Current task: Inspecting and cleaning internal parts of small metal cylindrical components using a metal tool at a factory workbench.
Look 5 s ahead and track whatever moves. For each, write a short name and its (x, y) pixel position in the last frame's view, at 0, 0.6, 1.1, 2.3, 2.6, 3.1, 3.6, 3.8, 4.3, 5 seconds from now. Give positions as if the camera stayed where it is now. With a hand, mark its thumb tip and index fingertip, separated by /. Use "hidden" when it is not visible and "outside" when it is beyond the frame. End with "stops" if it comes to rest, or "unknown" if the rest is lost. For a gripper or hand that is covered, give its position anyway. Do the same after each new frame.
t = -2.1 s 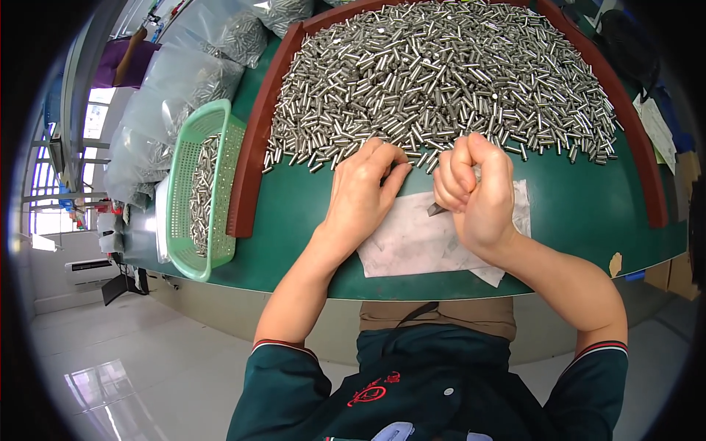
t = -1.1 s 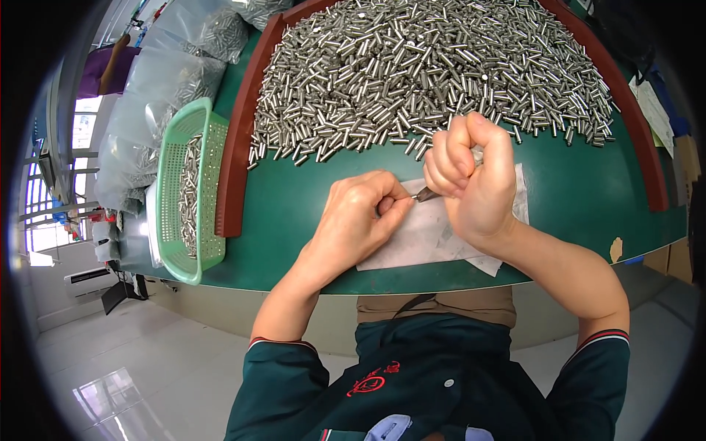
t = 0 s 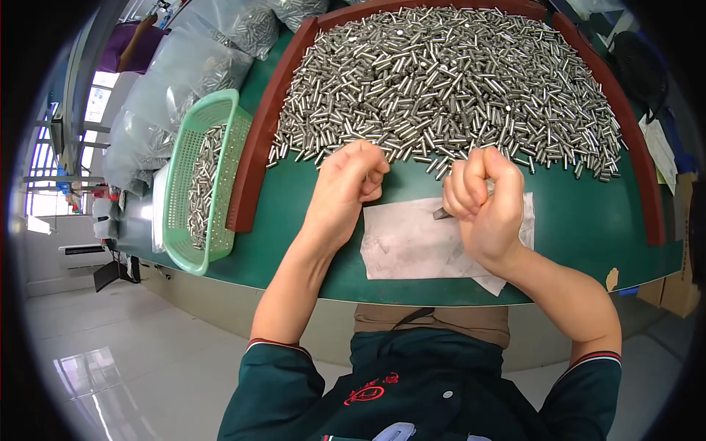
small metal cylinder: hidden hidden hidden (393, 156) (396, 153) (391, 162) (403, 168) (421, 205) (424, 214) (423, 217)
left hand: (379, 156)/(384, 167) (399, 162)/(400, 160) (379, 142)/(394, 156) (385, 151)/(398, 153) (391, 154)/(404, 158) (384, 153)/(397, 162) (407, 176)/(401, 172) (416, 210)/(407, 208) (411, 220)/(404, 219) (412, 221)/(401, 222)

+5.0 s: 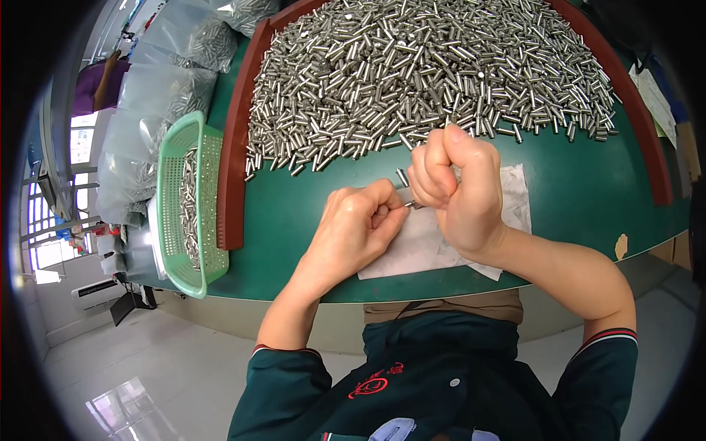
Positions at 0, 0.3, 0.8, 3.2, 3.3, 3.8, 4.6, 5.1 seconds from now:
metal scraping tool: (419, 204) (421, 200) (432, 192) hidden (429, 198) (424, 208) (466, 177) (461, 170)
small metal cylinder: (408, 205) (409, 202) (356, 157) hidden hidden hidden hidden hidden
small metal cylinder: (403, 178) (403, 178) (403, 178) (417, 201) (415, 201) (416, 203) (379, 174) (383, 139)
left hand: (396, 212)/(386, 214) (396, 210)/(385, 212) (342, 156)/(362, 146) (401, 208)/(397, 207) (401, 208)/(397, 208) (403, 210)/(396, 213) (375, 178)/(372, 180) (369, 129)/(386, 125)
right hand: (444, 135)/(451, 187) (440, 117)/(449, 174) (476, 101)/(485, 159) unknown

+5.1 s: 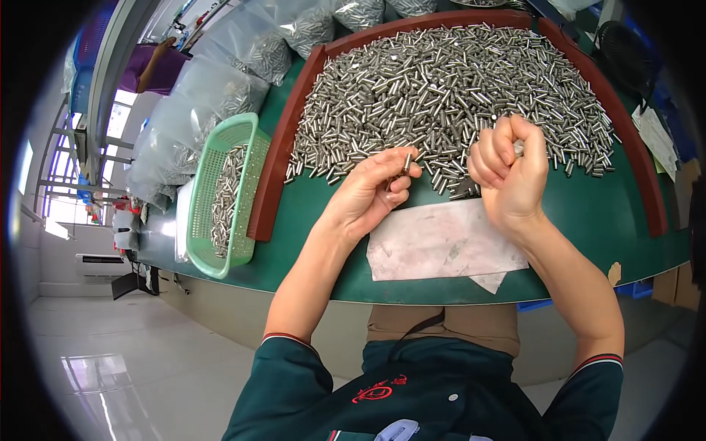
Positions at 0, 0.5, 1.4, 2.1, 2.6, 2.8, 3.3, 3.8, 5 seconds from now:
metal scraping tool: (466, 192) (458, 192) (460, 192) (453, 207) (452, 207) (449, 208) (446, 206) (468, 190) (463, 191)
small metal cylinder: hidden hidden hidden (438, 211) (442, 213) (441, 212) (438, 210) (396, 170) hidden
left hand: (397, 154)/(411, 154) (415, 176)/(412, 170) (408, 178)/(405, 173) (427, 215)/(422, 216) (431, 216)/(425, 214) (431, 217)/(425, 214) (429, 215)/(424, 214) (386, 168)/(387, 177) (414, 188)/(412, 183)
right hand: (510, 116)/(509, 157) (502, 125)/(503, 166) (499, 128)/(500, 167) (480, 142)/(482, 186) (483, 150)/(486, 190) (486, 150)/(486, 194) (466, 162)/(467, 199) (518, 123)/(515, 166) (505, 129)/(505, 167)

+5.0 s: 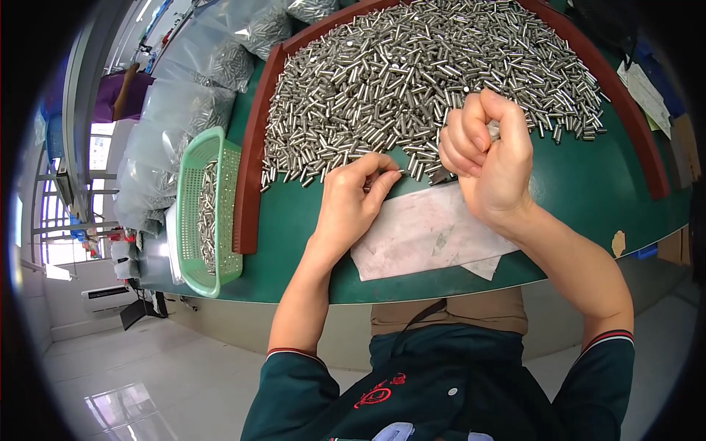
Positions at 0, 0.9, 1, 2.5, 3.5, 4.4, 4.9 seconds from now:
metal scraping tool: (441, 175) (438, 177) (439, 176) (444, 173) (443, 174) (430, 192) (420, 197)
small metal cylinder: (402, 172) (362, 155) (360, 162) hidden hidden hidden hidden
small metal cylinder: hidden hidden hidden (397, 178) (384, 161) (409, 202) (410, 203)
left hand: (391, 176)/(389, 171) (350, 152)/(370, 148) (346, 151)/(364, 155) (386, 184)/(386, 172) (380, 166)/(383, 157) (400, 209)/(391, 205) (399, 208)/(391, 208)
right hand: (480, 99)/(485, 143) (481, 97)/(487, 143) (481, 96)/(487, 142) (477, 96)/(485, 141) (480, 93)/(488, 140) (457, 116)/(466, 162) (447, 121)/(454, 169)

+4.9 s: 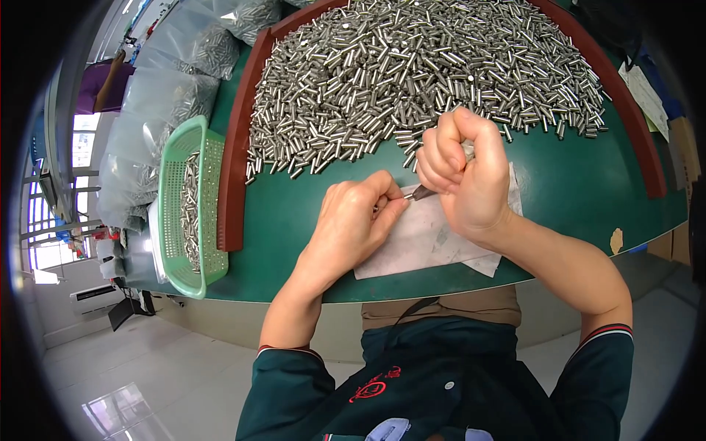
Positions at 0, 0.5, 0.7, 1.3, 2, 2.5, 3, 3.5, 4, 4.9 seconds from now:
metal scraping tool: (424, 192) (420, 193) (419, 193) (443, 154) (446, 158) (450, 158) (449, 160) (445, 169) (439, 189) (430, 192)
small metal cylinder: (407, 196) (407, 197) (407, 197) (390, 173) hidden hidden hidden hidden hidden hidden
small metal cylinder: hidden hidden hidden hidden hidden hidden (390, 156) (419, 192) stops
left hand: (396, 202)/(387, 202) (397, 202)/(388, 202) (399, 203)/(388, 204) (382, 179)/(381, 183) (394, 156)/(389, 162) (387, 153)/(388, 155) (381, 155)/(389, 155) (412, 195)/(401, 193) stops

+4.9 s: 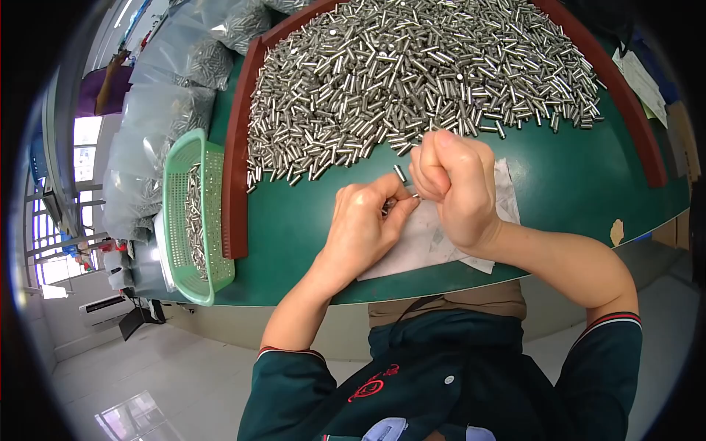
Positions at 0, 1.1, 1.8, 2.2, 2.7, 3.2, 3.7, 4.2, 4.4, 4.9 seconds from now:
metal scraping tool: (422, 196) (423, 199) (422, 193) (425, 196) (427, 195) (427, 194) (429, 194) (430, 196) (435, 188) (433, 197)
small metal cylinder: (400, 174) (400, 174) (400, 174) (401, 173) (376, 166) hidden hidden hidden hidden hidden
small metal cylinder: hidden hidden hidden hidden hidden hidden hidden (400, 161) (417, 200) (418, 201)
left hand: (409, 200)/(398, 201) (146, 190)/(149, 184) (362, 169)/(371, 155) (391, 178)/(390, 171) (369, 161)/(381, 156) (399, 155)/(394, 143) (390, 156)/(387, 151) (393, 174)/(389, 169) (406, 204)/(402, 202) (408, 206)/(403, 207)
right hand: (437, 133)/(446, 183) (450, 123)/(461, 173) (439, 123)/(455, 167) (444, 123)/(457, 169) (442, 127)/(454, 169) (442, 129)/(453, 167) (443, 123)/(454, 168) (444, 125)/(458, 170) (461, 113)/(469, 164) (452, 120)/(463, 166)

